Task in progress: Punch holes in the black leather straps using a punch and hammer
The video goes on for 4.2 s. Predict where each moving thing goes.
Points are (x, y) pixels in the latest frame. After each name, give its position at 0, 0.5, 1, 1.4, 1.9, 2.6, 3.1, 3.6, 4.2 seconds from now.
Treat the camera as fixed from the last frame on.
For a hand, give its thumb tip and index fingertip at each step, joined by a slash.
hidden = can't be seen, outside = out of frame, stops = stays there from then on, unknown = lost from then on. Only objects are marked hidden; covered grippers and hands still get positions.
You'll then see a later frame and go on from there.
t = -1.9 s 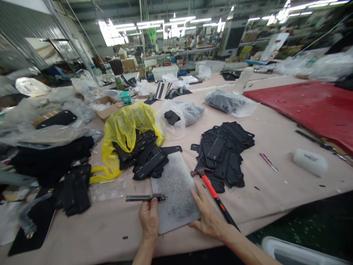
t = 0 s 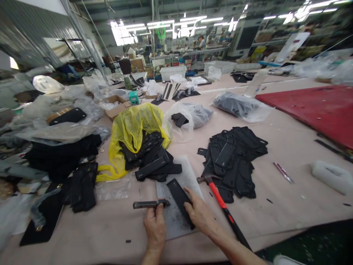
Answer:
red-handled claw hammer: (220, 201) (220, 201) (220, 201) (220, 201) (222, 204) (205, 170) (202, 178) (217, 182) (226, 194)
metal hole punch: (151, 204) (166, 181) (164, 181) (171, 179) (172, 180) (173, 180) (173, 179) (172, 180) (156, 177)
left hand: (160, 203)/(161, 202) (172, 182)/(174, 181) (171, 183)/(172, 181) (173, 183)/(176, 181) (173, 184)/(176, 182) (172, 185)/(175, 184) (172, 185)/(175, 185) (173, 184)/(175, 183) (165, 180)/(167, 178)
right hand: (187, 202)/(184, 188) (184, 208)/(183, 193) (184, 208)/(183, 191) (183, 209)/(182, 195) (221, 210)/(221, 209) (206, 179)/(208, 185) (208, 183)/(212, 190) (215, 186)/(214, 185) (178, 221)/(176, 196)

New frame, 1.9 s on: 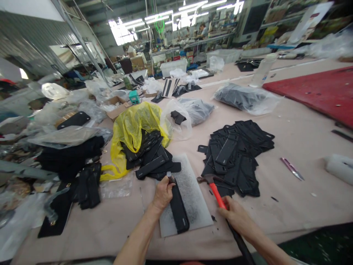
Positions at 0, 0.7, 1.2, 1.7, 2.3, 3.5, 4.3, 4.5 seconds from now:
red-handled claw hammer: (221, 202) (196, 170) (194, 178) (216, 180) (225, 192) (225, 192) (223, 193) (224, 162)
metal hole punch: (170, 179) (171, 179) (171, 178) (170, 179) (154, 176) (162, 178) (168, 178) (170, 177)
left hand: (171, 183)/(174, 180) (170, 184)/(173, 183) (170, 183)/(173, 183) (171, 183)/(173, 182) (163, 179)/(165, 177) (170, 181)/(172, 179) stops
right hand: (219, 208)/(220, 207) (194, 180)/(199, 186) (197, 184)/(202, 191) (212, 184)/(212, 183) (175, 219)/(174, 194) (176, 218)/(174, 194) (219, 193)/(225, 201) (217, 183)/(222, 192)

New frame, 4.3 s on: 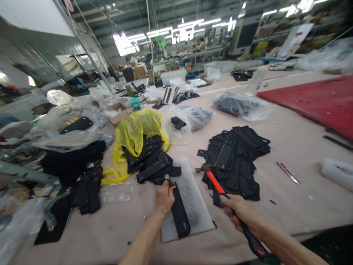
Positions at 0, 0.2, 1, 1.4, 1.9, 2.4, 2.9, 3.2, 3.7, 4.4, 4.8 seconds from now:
red-handled claw hammer: (222, 194) (222, 162) (212, 179) (222, 189) (223, 194) stops
metal hole punch: (169, 181) (170, 179) (172, 180) (171, 180) (160, 175) (163, 180) (165, 181) (165, 181) (163, 179) (167, 181) (166, 181)
left hand: (171, 185)/(174, 183) (171, 185)/(174, 184) (172, 186)/(174, 185) (172, 185)/(175, 184) (166, 180)/(168, 179) (168, 183)/(170, 181) (171, 184)/(174, 181) (171, 184)/(174, 181) (171, 182)/(173, 180) (172, 183)/(175, 182) (172, 183)/(175, 182)
right hand: (219, 193)/(225, 202) (216, 181)/(221, 190) (214, 189)/(220, 198) (223, 192)/(225, 201) (180, 227)/(177, 199) (181, 227)/(177, 199) (181, 224)/(177, 198) (181, 221)/(177, 197) stops

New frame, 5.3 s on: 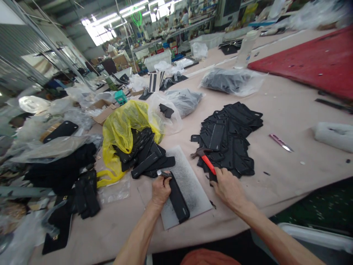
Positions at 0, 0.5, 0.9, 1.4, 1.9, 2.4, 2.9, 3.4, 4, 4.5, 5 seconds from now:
red-handled claw hammer: (215, 172) (205, 161) (198, 176) (203, 167) (222, 174) stops
metal hole punch: (164, 174) (167, 175) (169, 175) (168, 176) (149, 178) (149, 187) (148, 189) (147, 190) stops
black leather strap: (177, 199) (177, 199) (177, 199) (177, 199) (179, 196) (179, 197) (178, 197) (176, 193) (186, 196) (185, 196) (180, 194)
left hand: (168, 177)/(170, 174) (168, 179)/(170, 176) (167, 179)/(170, 176) (168, 179)/(170, 176) (159, 178)/(162, 175) (156, 189)/(158, 186) (155, 191)/(157, 190) stops
right hand: (213, 180)/(212, 173) (198, 173)/(203, 180) (194, 187)/(200, 194) (202, 176)/(208, 185) (179, 188)/(178, 181) (173, 183)/(173, 181) (180, 172)/(177, 171) (180, 198)/(178, 191) (190, 191)/(183, 187) (187, 193)/(183, 187) (182, 191)/(179, 180)

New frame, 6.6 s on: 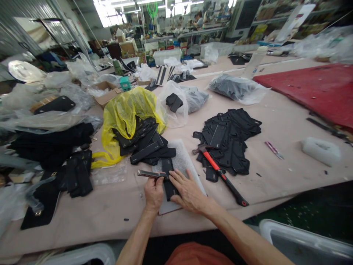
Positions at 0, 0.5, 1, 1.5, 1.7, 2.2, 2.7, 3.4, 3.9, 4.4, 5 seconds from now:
red-handled claw hammer: (219, 172) (219, 172) (219, 172) (219, 172) (219, 172) (219, 172) (214, 167) (238, 156) (201, 173) (213, 166) (196, 172)
metal hole punch: (153, 174) (155, 178) (157, 180) (157, 181) (157, 180) (165, 179) (167, 178) (170, 177) (171, 180) (170, 176) (167, 179)
black leather strap: (169, 179) (167, 170) stops
left hand: (161, 176)/(163, 174) (165, 180)/(167, 177) (167, 181)/(169, 177) (167, 181)/(169, 177) (167, 181)/(169, 177) (169, 181)/(173, 178) (169, 181)/(173, 178) (168, 183)/(172, 182) (169, 182)/(171, 183) (169, 182)/(171, 180) (168, 182)/(172, 178)
right hand: (172, 197)/(168, 176) (176, 188)/(172, 169) (176, 187)/(173, 169) (176, 186)/(173, 169) (176, 186)/(173, 169) (176, 187)/(173, 169) (216, 172)/(216, 168) (226, 172)/(225, 179) (207, 179)/(221, 187) (212, 175)/(219, 185) (176, 184)/(171, 172)

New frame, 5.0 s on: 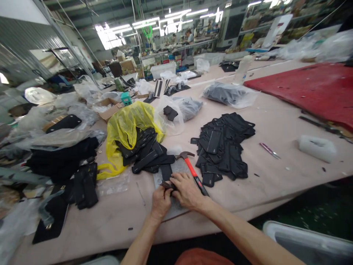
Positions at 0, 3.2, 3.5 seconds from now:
metal hole punch: (168, 185) (139, 185) (141, 188)
black leather strap: (167, 176) (237, 157) (227, 153)
left hand: (169, 188)/(172, 184) (148, 185)/(148, 189) (148, 186)/(149, 188)
right hand: (176, 190)/(171, 179) (228, 152)/(225, 154) (222, 150)/(222, 145)

